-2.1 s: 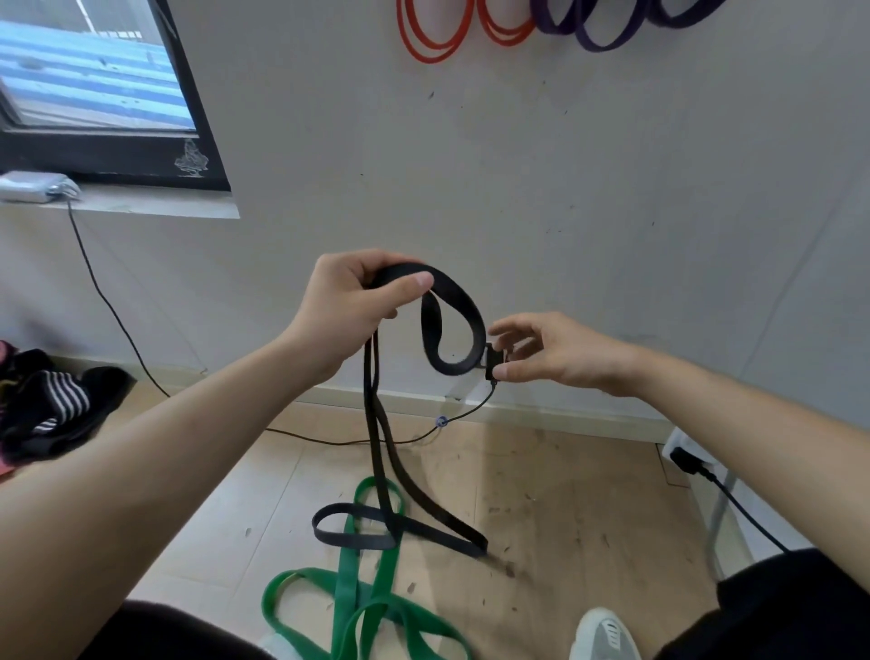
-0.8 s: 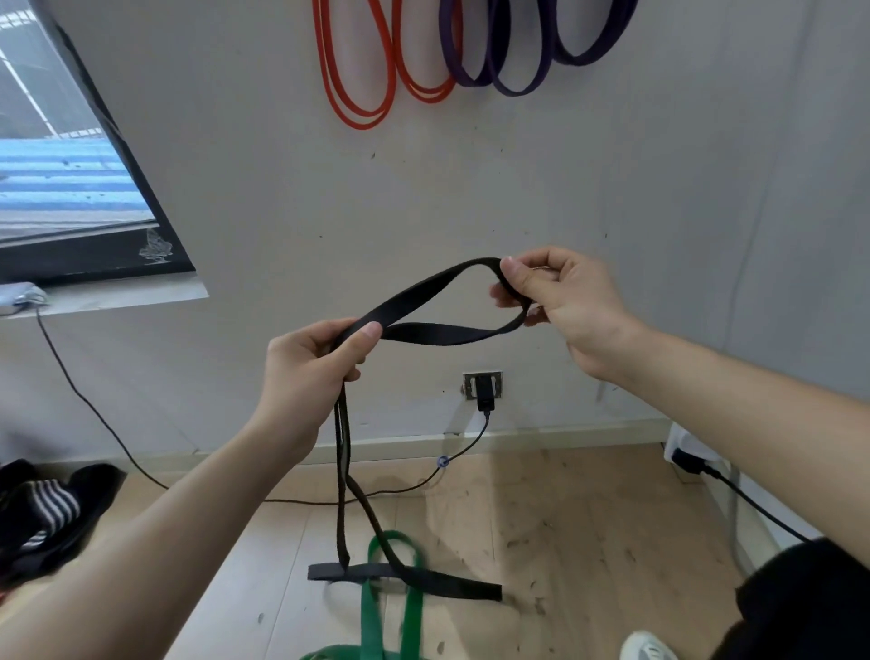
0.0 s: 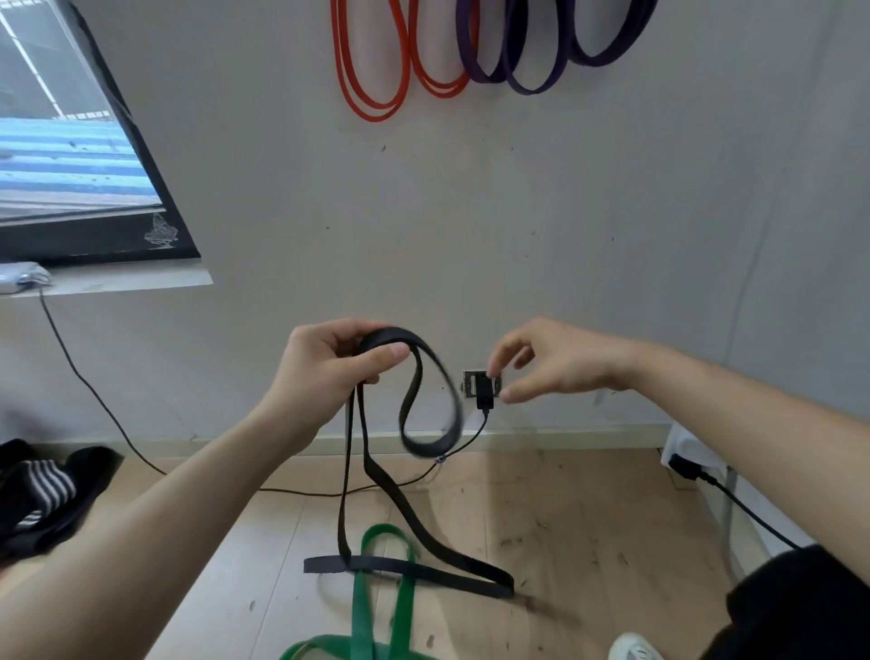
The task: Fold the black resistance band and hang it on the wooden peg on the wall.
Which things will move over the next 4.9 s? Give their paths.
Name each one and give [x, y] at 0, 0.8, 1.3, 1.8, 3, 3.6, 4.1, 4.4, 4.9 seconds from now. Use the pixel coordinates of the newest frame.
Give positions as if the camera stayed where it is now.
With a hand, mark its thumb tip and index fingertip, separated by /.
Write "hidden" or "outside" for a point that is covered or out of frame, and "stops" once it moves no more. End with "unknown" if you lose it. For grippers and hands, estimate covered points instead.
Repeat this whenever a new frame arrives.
black resistance band: [362, 408] [433, 379] [404, 344] [439, 311] [459, 309] [454, 301] [439, 321] [422, 330] [441, 325]
left hand: [400, 350]/[401, 335] [442, 427]/[436, 420] [407, 365]/[414, 356] [425, 322]/[436, 323] [445, 422]/[444, 412] [425, 318]/[430, 316] [434, 336]/[441, 328] [428, 345]/[432, 335] [445, 379]/[443, 356]
right hand: [500, 398]/[490, 377] [490, 234]/[480, 245] [532, 336]/[533, 331] [495, 448]/[477, 431] [507, 244]/[499, 248] [528, 380]/[529, 369] [446, 380]/[440, 363] [427, 349]/[422, 330] [447, 337]/[430, 313]

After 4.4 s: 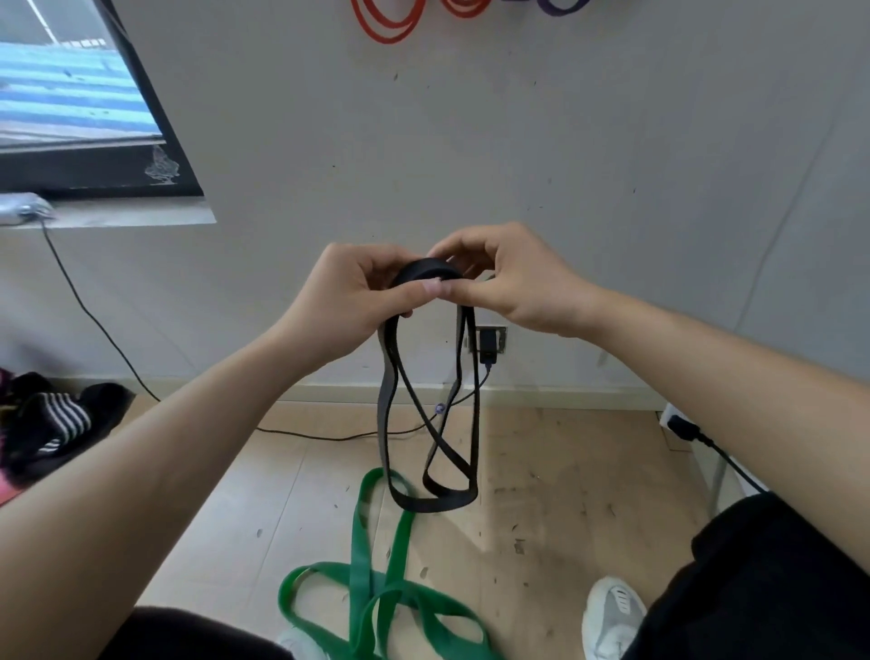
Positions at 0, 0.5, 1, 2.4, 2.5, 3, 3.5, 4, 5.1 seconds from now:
black resistance band: [428, 269] [449, 266] [462, 313] [446, 309] [444, 309] [450, 218] outside outside outside
left hand: [434, 285]/[439, 275] [450, 322]/[448, 299] [501, 357]/[503, 354] [452, 326]/[460, 309] [450, 327]/[452, 309] [444, 284]/[440, 266] outside outside outside
right hand: [432, 289]/[428, 271] [454, 277]/[438, 252] [491, 197]/[485, 172] [451, 344]/[437, 307] [449, 334]/[443, 318] [469, 227]/[460, 221] outside outside outside

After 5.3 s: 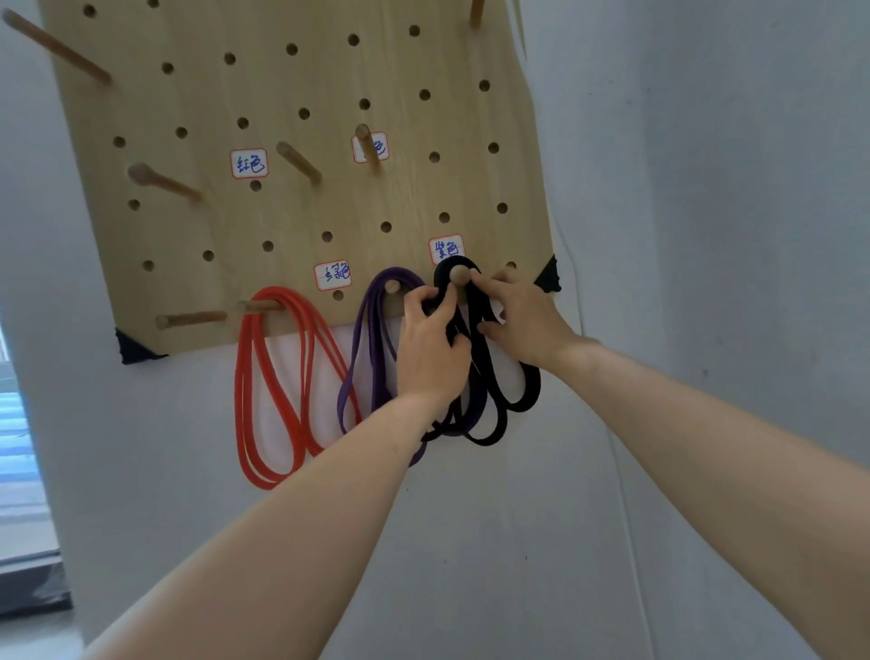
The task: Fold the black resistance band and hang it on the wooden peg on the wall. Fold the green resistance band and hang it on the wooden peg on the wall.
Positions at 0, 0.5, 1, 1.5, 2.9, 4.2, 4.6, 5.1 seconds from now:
black resistance band: [477, 327] [467, 427] stops
left hand: [456, 336]/[451, 286] [436, 426]/[435, 372] outside outside outside outside outside outside
right hand: [481, 322]/[474, 267] [466, 413]/[462, 367] outside outside outside outside outside outside

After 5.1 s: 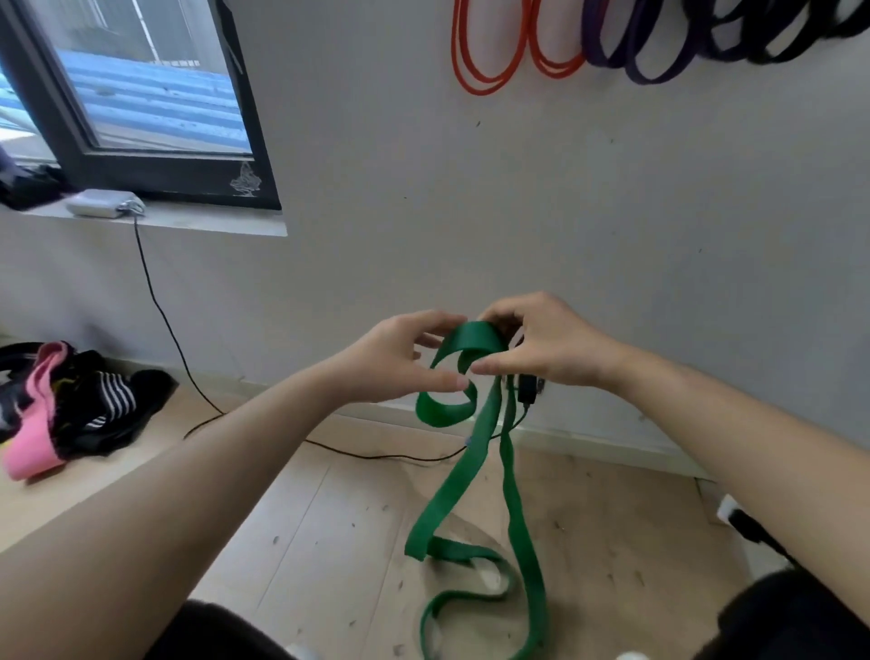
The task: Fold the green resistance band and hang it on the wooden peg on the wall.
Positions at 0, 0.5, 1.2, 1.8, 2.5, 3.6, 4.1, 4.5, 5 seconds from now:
green resistance band: [487, 429] [487, 410] [532, 375] [509, 396] [488, 350] [481, 341] [451, 270] [465, 292] [471, 327]
left hand: [466, 381]/[468, 328] [471, 332]/[468, 322] [382, 326]/[377, 308] [476, 359]/[475, 334] [447, 290]/[441, 278] [478, 319]/[471, 313] [432, 270]/[431, 268] [419, 315]/[415, 290] [482, 340]/[476, 346]
right hand: [471, 365]/[472, 340] [464, 416]/[470, 399] [519, 347]/[509, 327] [494, 355]/[483, 315] [476, 393]/[481, 383] [483, 430]/[469, 410] [464, 390]/[463, 386] [500, 363]/[512, 364] [488, 398]/[475, 366]

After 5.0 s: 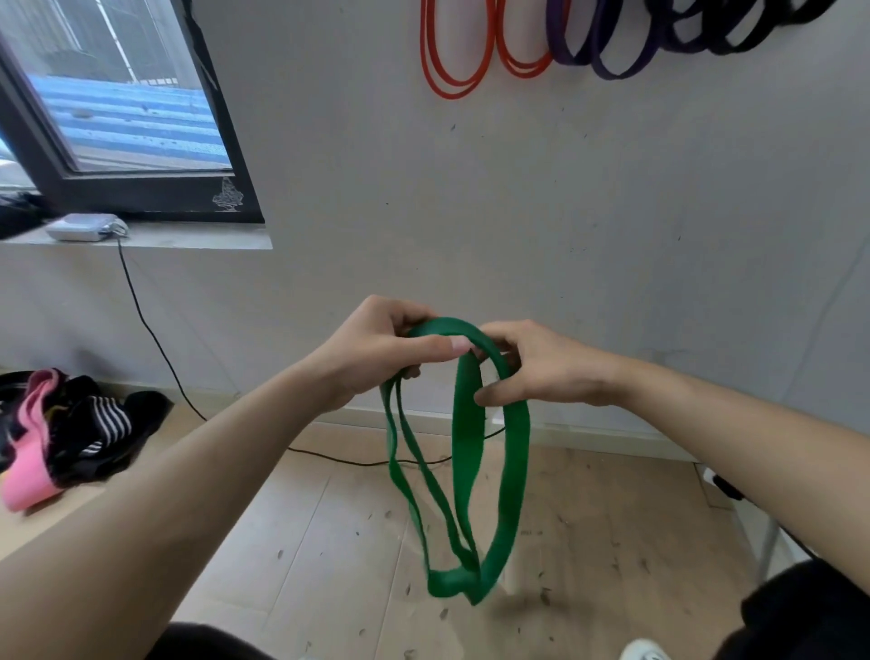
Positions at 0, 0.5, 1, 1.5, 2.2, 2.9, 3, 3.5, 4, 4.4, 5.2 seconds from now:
green resistance band: [455, 328] [416, 279] [448, 321] [460, 321] [448, 311] [435, 313] [434, 312] [440, 317] [403, 279] [385, 261] [395, 291]
left hand: [465, 341]/[461, 347] [419, 294]/[407, 312] [435, 367]/[430, 343] [463, 341]/[459, 338] [445, 355]/[437, 338] [442, 330]/[438, 315] [427, 328]/[427, 313] [459, 338]/[457, 325] [415, 293]/[411, 284] [382, 277]/[379, 270] [385, 295]/[378, 298]
right hand: [477, 397]/[463, 366] [468, 408]/[466, 396] [482, 341]/[481, 312] [471, 425]/[471, 408] [499, 332]/[488, 295] [489, 401]/[475, 380] [487, 384]/[477, 363] [479, 391]/[460, 346] [477, 406]/[478, 411] [480, 370]/[494, 368] [570, 269]/[559, 262]

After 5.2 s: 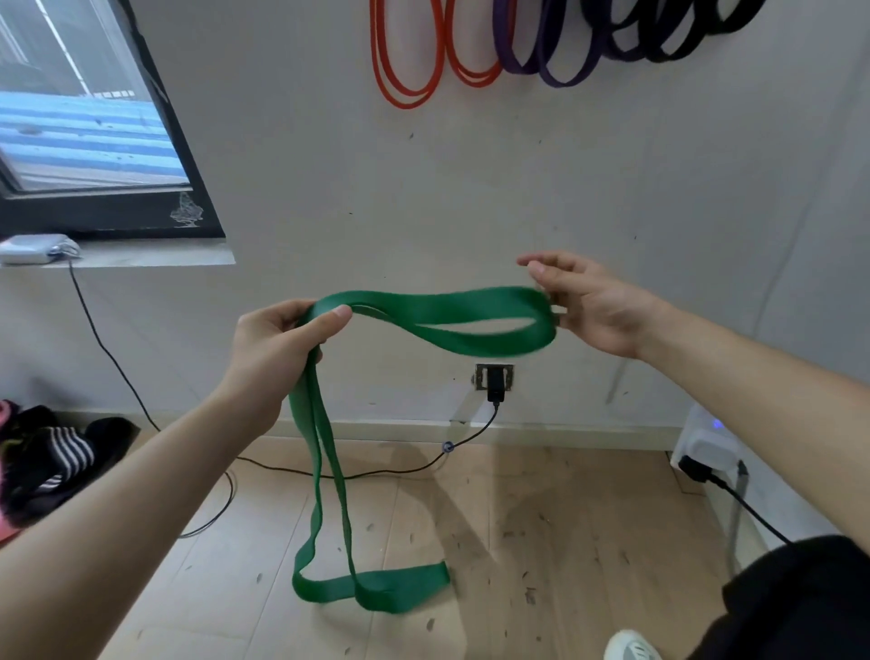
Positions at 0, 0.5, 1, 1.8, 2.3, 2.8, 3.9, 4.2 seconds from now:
green resistance band: [356, 302] [355, 330] [404, 350] [427, 308] [439, 325] [437, 328] [434, 328] [428, 350]
left hand: [346, 306]/[340, 310] [387, 337]/[378, 327] [411, 384]/[412, 345] [419, 397]/[413, 375] [451, 348]/[443, 330] [452, 359]/[437, 330] [447, 344]/[436, 313] [442, 367]/[434, 332]
right hand: [528, 272]/[518, 266] [460, 366]/[450, 329] [434, 366]/[432, 355] [523, 271]/[525, 264] [525, 443]/[514, 429] [440, 352]/[437, 344] [449, 359]/[425, 299] [433, 365]/[410, 338]

